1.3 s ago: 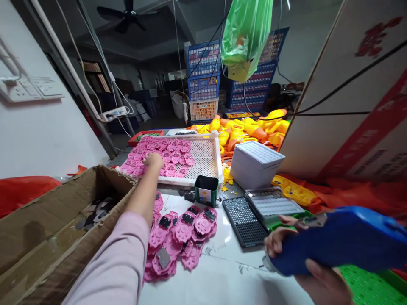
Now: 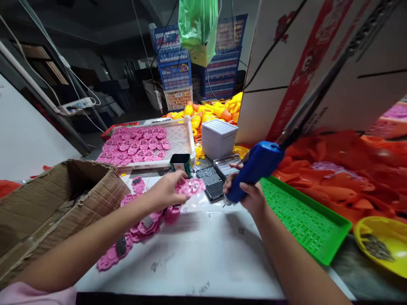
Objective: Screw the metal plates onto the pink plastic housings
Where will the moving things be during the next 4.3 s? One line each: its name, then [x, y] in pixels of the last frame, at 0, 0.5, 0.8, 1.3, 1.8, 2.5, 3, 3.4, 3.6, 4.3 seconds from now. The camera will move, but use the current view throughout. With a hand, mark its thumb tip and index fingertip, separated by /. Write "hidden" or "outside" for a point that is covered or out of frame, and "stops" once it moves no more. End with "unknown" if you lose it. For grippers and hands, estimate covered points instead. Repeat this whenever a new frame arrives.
blue electric screwdriver: [253, 171] [256, 169] [257, 169] [257, 168] [256, 168] [261, 166] [267, 160] [264, 161] [260, 166] [252, 172]
pink plastic housing: [191, 186] [205, 228] [209, 228] stops
small black metal plate: hidden hidden hidden hidden [167, 176] [185, 187] [209, 218] [211, 222] [211, 223] [213, 226]
left hand: [185, 195]/[188, 179] [197, 226]/[202, 217] [173, 178]/[173, 177] [171, 183]/[171, 179] [164, 181]/[166, 182] [185, 186]/[186, 180] [209, 225]/[215, 228] [209, 229]/[213, 227] [210, 229]/[212, 226] [211, 230]/[215, 230]
right hand: [239, 184]/[230, 166] [240, 183]/[231, 165] [240, 183]/[232, 166] [240, 182]/[234, 171] [238, 183]/[234, 175] [240, 183]/[234, 171] [242, 181]/[234, 163] stops

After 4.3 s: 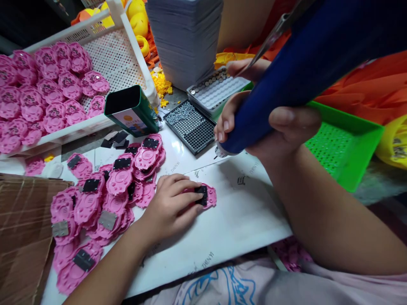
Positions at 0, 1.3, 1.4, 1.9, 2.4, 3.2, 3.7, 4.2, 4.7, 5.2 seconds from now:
blue electric screwdriver: [308, 69] [301, 74] [300, 74] [294, 78] hidden outside outside hidden [212, 132] [207, 143]
pink plastic housing: [200, 197] [200, 197] [200, 197] [200, 197] [200, 197] [200, 197] [200, 197] [200, 197] [200, 185] [201, 184]
small black metal plate: [201, 196] [202, 196] [203, 196] [203, 196] [200, 192] [197, 189] [198, 189] [195, 185] stops
left hand: [199, 203]/[205, 199] [201, 204]/[206, 199] [201, 204]/[206, 199] [201, 204]/[206, 199] [199, 200]/[204, 201] [195, 196]/[202, 197] [196, 196]/[203, 197] [195, 194]/[200, 195] stops

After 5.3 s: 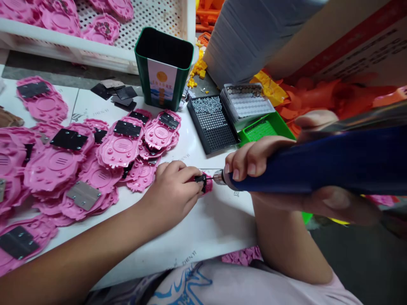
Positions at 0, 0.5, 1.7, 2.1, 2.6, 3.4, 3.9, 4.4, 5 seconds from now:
blue electric screwdriver: [321, 163] [384, 129] hidden hidden [351, 161] [332, 171] hidden outside outside
pink plastic housing: [204, 183] [202, 184] [201, 201] [199, 202] [202, 195] stops
small black metal plate: [201, 182] [200, 183] [203, 188] [205, 189] [203, 182] stops
left hand: [201, 189]/[201, 194] [202, 195]/[200, 193] [202, 228]/[205, 194] [198, 228]/[206, 195] [202, 224]/[202, 191] [202, 225]/[202, 190] [200, 223]/[203, 189] stops

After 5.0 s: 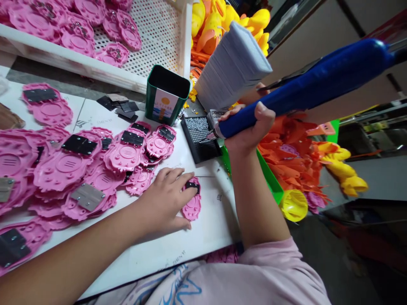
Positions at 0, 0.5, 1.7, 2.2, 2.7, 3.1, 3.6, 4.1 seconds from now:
blue electric screwdriver: [305, 88] [294, 159] [265, 168] [285, 158] [307, 94] [305, 92] [323, 94] [270, 181]
pink plastic housing: [191, 199] [191, 193] [192, 193] [195, 196] [198, 196] [199, 195] [198, 194] [197, 189]
left hand: [189, 225]/[194, 192] [191, 214]/[191, 189] [194, 211]/[191, 189] [198, 218]/[193, 191] [189, 200]/[198, 189] [191, 198]/[193, 192] stops
right hand: [262, 104]/[245, 113] [308, 170]/[286, 131] [270, 186]/[252, 149] [290, 168]/[281, 133] [261, 108]/[246, 116] [258, 110]/[247, 112] [281, 109]/[263, 106] [300, 200]/[277, 158]

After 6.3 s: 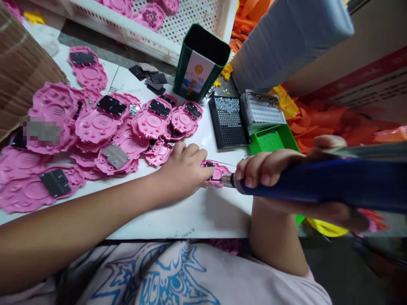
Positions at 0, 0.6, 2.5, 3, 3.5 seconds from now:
blue electric screwdriver: [324, 180] [399, 161] outside outside outside
pink plastic housing: [214, 175] [193, 159] [177, 106] stops
small black metal plate: [209, 170] [180, 156] [166, 98] stops
left hand: [207, 181]/[206, 174] [186, 179]/[182, 168] unknown
right hand: [350, 217]/[325, 145] [374, 173]/[342, 142] [367, 165]/[345, 125] [383, 169]/[353, 132] [378, 168]/[355, 127]

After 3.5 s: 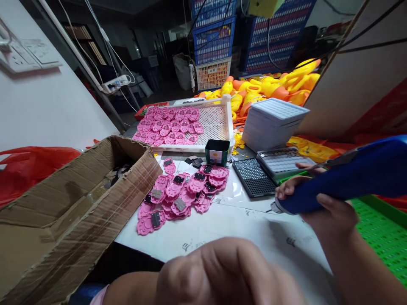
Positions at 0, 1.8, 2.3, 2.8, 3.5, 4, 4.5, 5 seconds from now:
blue electric screwdriver: [347, 178] hidden hidden hidden [379, 172] [369, 172] [375, 172] [386, 167]
pink plastic housing: hidden hidden hidden [183, 108] [222, 199] [231, 224] [230, 218] [230, 218]
small grey metal plate: hidden hidden hidden hidden hidden hidden [192, 157] [201, 158]

